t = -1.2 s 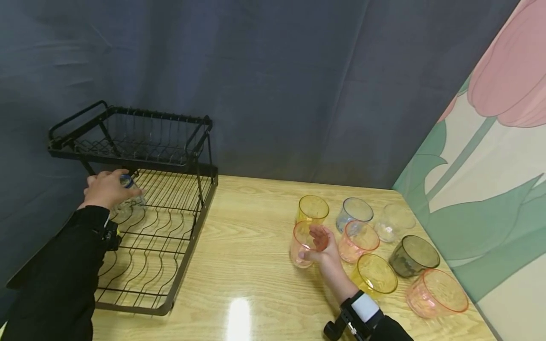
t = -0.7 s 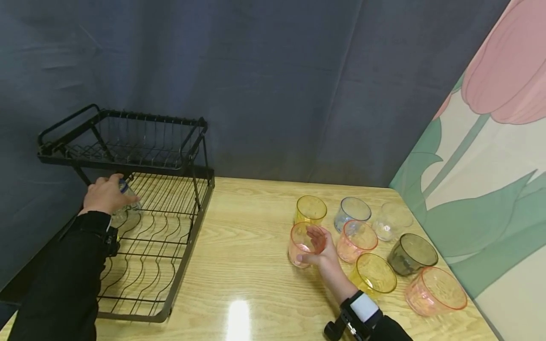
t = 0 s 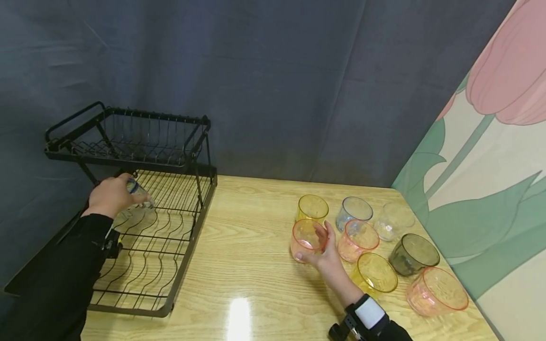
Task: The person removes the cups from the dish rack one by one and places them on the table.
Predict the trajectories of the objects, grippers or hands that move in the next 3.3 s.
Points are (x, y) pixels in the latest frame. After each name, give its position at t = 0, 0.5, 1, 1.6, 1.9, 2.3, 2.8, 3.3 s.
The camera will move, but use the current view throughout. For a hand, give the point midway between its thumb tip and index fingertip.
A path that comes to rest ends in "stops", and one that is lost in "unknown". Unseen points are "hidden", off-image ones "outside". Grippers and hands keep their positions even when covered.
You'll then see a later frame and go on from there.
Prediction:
clear blue-rimmed cup: (139, 200) (159, 212) (193, 212) (246, 215) (260, 219) (272, 227) (290, 239) hidden
left hand: (146, 187) (159, 191) (194, 193) (240, 196) (251, 200) (262, 213) (279, 231) unknown
right hand: (318, 236) (325, 229) (308, 225) (269, 228) (273, 225) (284, 224) (295, 238) unknown

